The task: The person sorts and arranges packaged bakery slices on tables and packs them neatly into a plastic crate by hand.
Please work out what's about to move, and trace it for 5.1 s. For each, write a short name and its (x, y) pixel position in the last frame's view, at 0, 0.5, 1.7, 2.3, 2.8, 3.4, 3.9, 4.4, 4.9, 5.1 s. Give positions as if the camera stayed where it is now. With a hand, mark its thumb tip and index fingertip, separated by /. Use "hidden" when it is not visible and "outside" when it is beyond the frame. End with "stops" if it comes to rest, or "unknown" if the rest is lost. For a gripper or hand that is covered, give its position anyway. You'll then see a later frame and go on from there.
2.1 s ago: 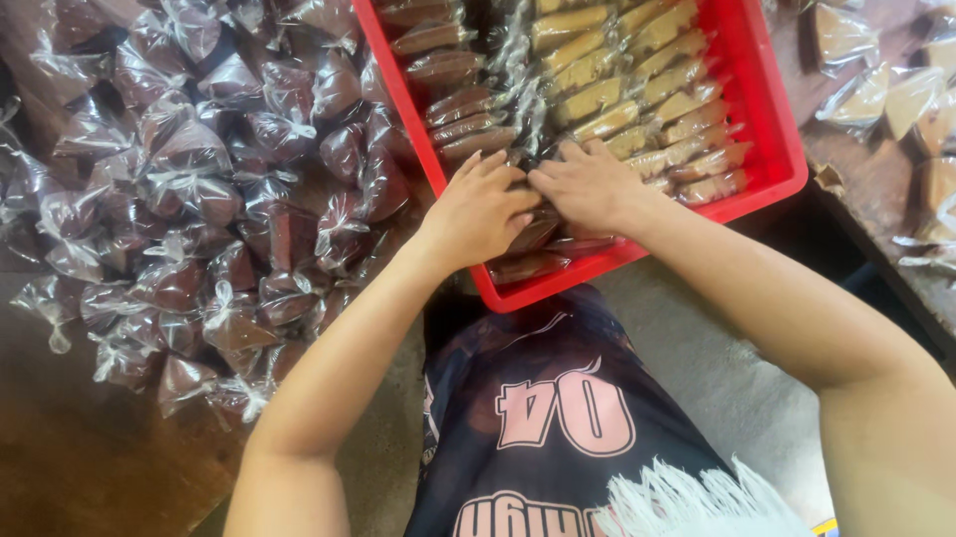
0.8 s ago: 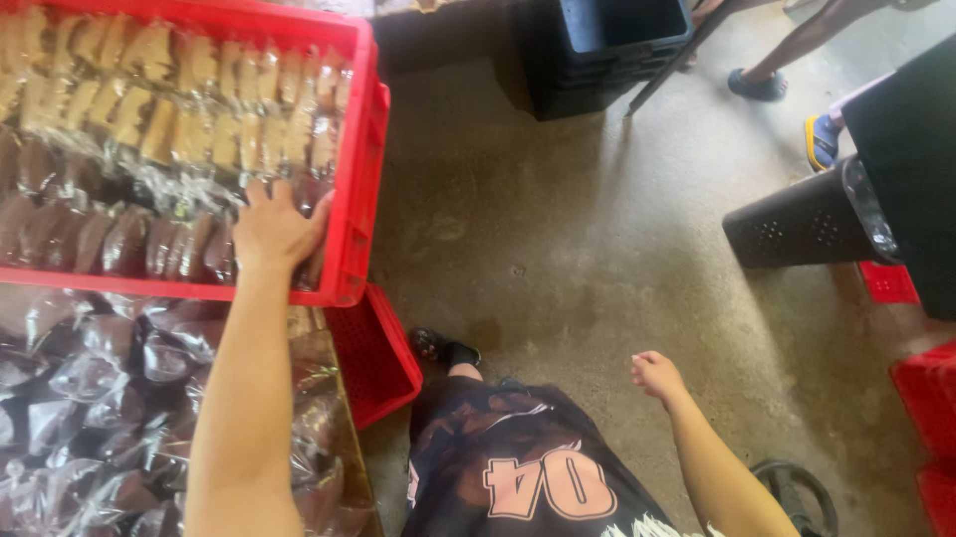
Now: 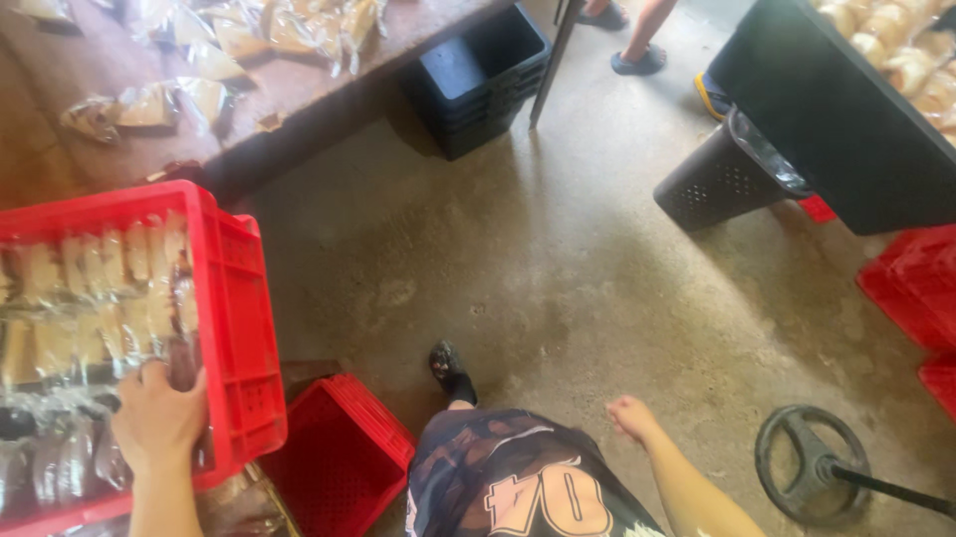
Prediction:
left hand: (209, 364)/(159, 362) (246, 383)/(180, 375) (509, 196)/(483, 184) outside outside (467, 50)/(461, 37) (462, 64)/(455, 52) (450, 41)/(444, 27) (446, 32)/(446, 8) (442, 20)/outside
right hand: (593, 393)/(597, 401) (550, 292)/(553, 295) (611, 187)/(613, 185) outside outside outside outside outside outside (514, 41)/(514, 26)

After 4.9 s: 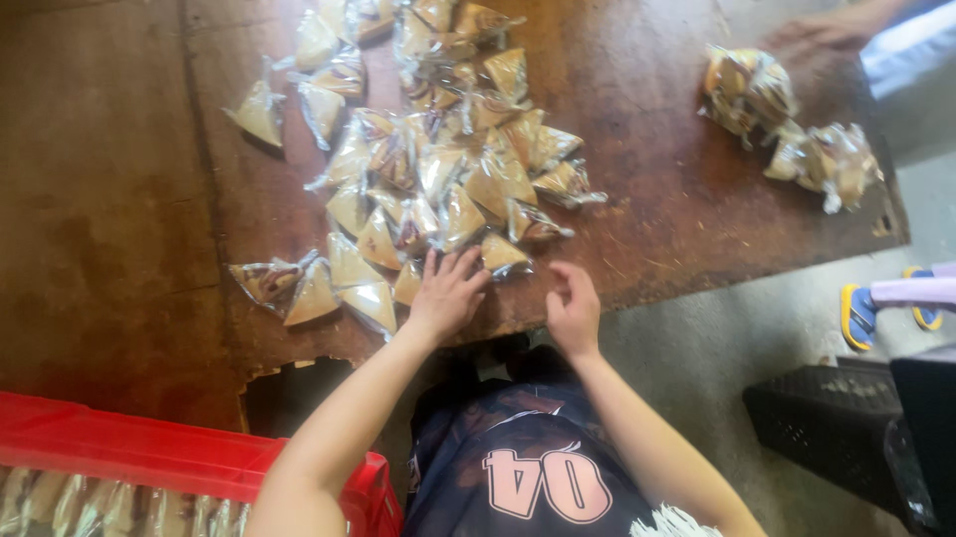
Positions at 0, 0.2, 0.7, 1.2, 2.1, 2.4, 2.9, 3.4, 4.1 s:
left hand: (482, 298)/(489, 273) (478, 315)/(480, 278) (523, 453)/(532, 408) (469, 524)/(453, 478) outside/(467, 509) outside/(452, 535) outside outside outside
right hand: (557, 294)/(555, 267) (554, 345)/(559, 326) (580, 446)/(580, 429) (584, 501)/(587, 499) (648, 498)/(647, 483) (639, 484)/(636, 472) (520, 462)/(518, 442) outside outside

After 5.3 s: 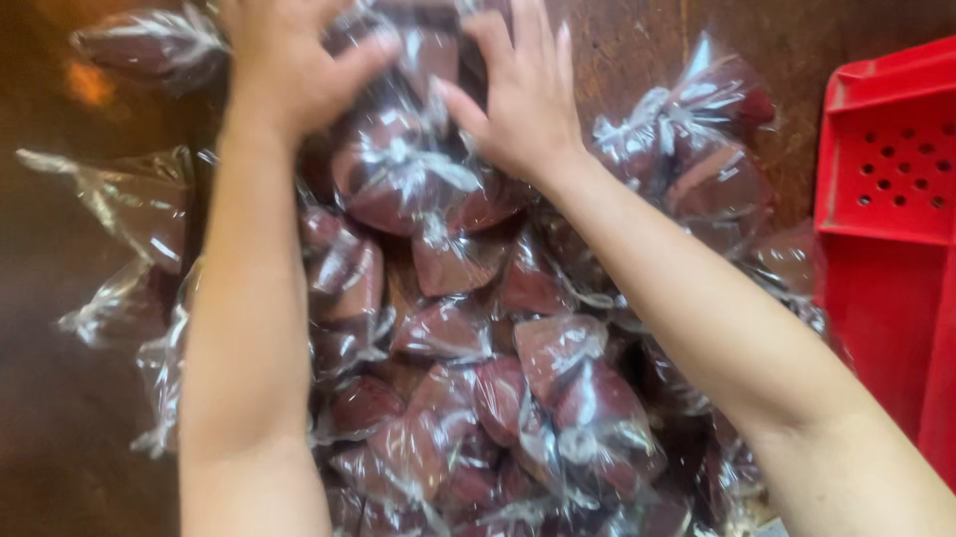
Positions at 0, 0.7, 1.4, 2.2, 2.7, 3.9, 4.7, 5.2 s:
wrapped chocolate cake slice: hidden (451, 167) outside outside outside outside outside (928, 500)
wrapped chocolate cake slice: hidden hidden (525, 241) (799, 521) outside outside outside (938, 486)
right hand: (441, 91)/(472, 29) (439, 218)/(476, 154) outside outside outside outside outside outside

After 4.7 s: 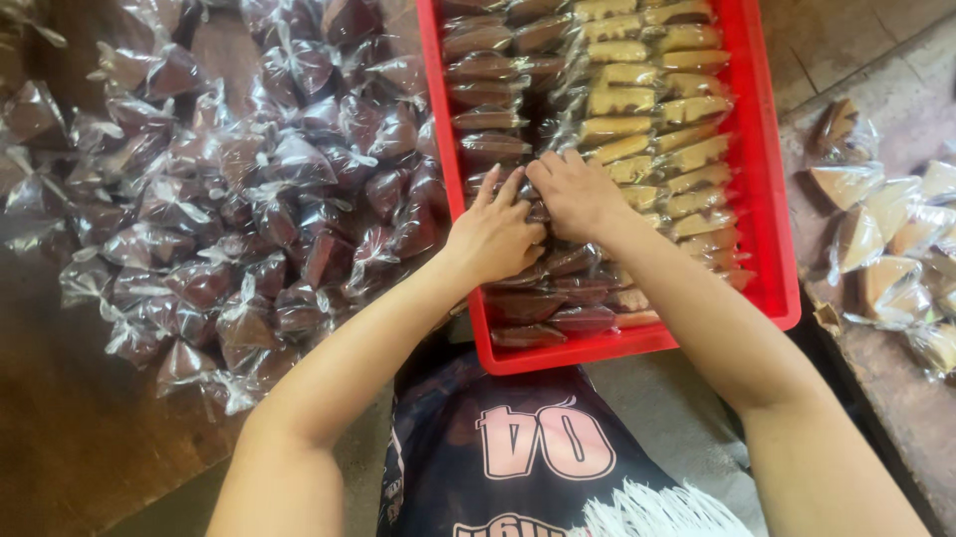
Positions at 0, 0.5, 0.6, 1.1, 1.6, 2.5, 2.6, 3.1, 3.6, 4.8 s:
wrapped chocolate cake slice: (526, 209) (494, 218) stops
wrapped chocolate cake slice: (523, 191) (491, 199) stops
wrapped chocolate cake slice: (418, 227) (418, 227) (418, 227) (418, 227) (388, 240) (400, 401) (387, 422) (440, 362) (450, 347) (564, 161)
wrapped chocolate cake slice: hidden hidden hidden (427, 193) (427, 193) (427, 193) (424, 206) (406, 250) (429, 334) (563, 141)
left hand: (535, 254)/(531, 239) (480, 245)/(481, 218) (429, 252)/(427, 224) (226, 281)/(214, 262) (345, 283)/(339, 252) (334, 260)/(329, 251) (376, 233)/(375, 209) (361, 269)/(339, 210) (355, 336)/(353, 327) (327, 284)/(297, 264)
right hand: (547, 212)/(538, 177) (560, 228)/(539, 189) (561, 236)/(545, 196) (510, 219)/(524, 210) (461, 292)/(460, 274) (343, 384)/(355, 372) (321, 439)/(332, 409) (366, 377)/(379, 345) (382, 352)/(403, 317) (551, 175)/(534, 151)

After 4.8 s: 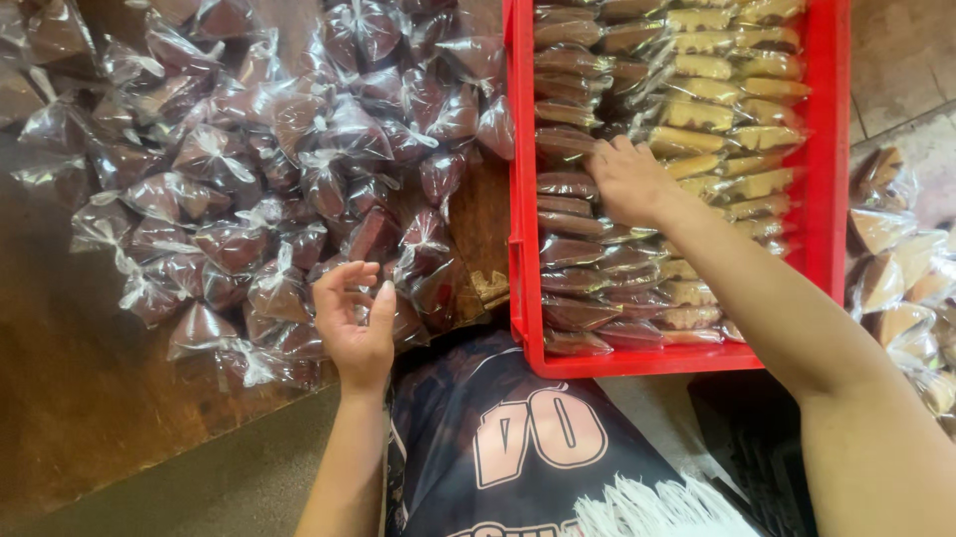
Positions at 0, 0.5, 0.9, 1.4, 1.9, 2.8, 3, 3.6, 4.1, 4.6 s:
wrapped chocolate cake slice: (609, 155) (629, 160) hidden hidden hidden hidden hidden hidden hidden hidden
wrapped chocolate cake slice: (370, 239) (370, 239) (370, 239) (370, 239) (370, 239) (320, 265) (352, 237) (427, 291) (422, 317) (367, 328)
wrapped chocolate cake slice: hidden hidden hidden hidden hidden hidden hidden (326, 321) (339, 275) (311, 310)
left hand: (388, 288)/(361, 264) (346, 286)/(333, 267) (231, 235)/(213, 221) (260, 160)/(213, 113) (309, 234)/(303, 200) (270, 318)/(252, 284) (284, 305)/(269, 267) (358, 307)/(365, 292) (336, 294)/(346, 270) (310, 309)/(317, 284)
right hand: (610, 194)/(596, 167) (580, 166)/(595, 183) (601, 148)/(613, 161) (327, 274)/(333, 262) (328, 317)/(334, 271) (312, 282)/(302, 240) (318, 262)/(335, 221) (409, 306)/(417, 261) (387, 330)/(392, 301) (332, 328)/(329, 298)

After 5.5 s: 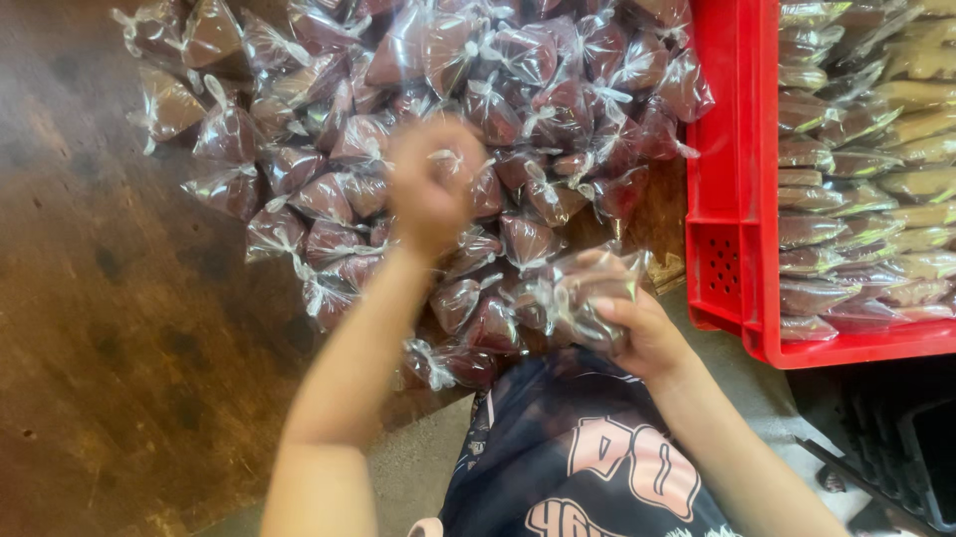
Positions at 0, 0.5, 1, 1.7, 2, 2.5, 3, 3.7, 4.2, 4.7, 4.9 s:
wrapped chocolate cake slice: (595, 310) (601, 316) (676, 324) outside outside (888, 90) (888, 131) hidden hidden hidden hidden
wrapped chocolate cake slice: (586, 283) (596, 290) (731, 301) outside outside outside outside outside outside outside hidden
wrapped chocolate cake slice: (284, 112) (283, 61) (662, 270) outside outside (904, 35) (920, 32) (893, 36) (876, 41) (872, 79) hidden
left hand: (466, 161)/(468, 159) (296, 80)/(276, 61) (578, 231)/(569, 222) (951, 167)/(898, 128) (944, 203)/(894, 182) outside/(942, 241) (954, 249)/(954, 195) (934, 170)/(892, 130) (937, 213)/(933, 161) outside (929, 86)/(922, 41)
right hand: (604, 306)/(582, 264) (610, 328)/(576, 282) (694, 345)/(644, 275) outside outside (879, 113)/(878, 47) (904, 104)/(911, 37) (889, 106)/(868, 45) (856, 96)/(843, 46) (862, 105)/(867, 34) (827, 129)/(867, 75)

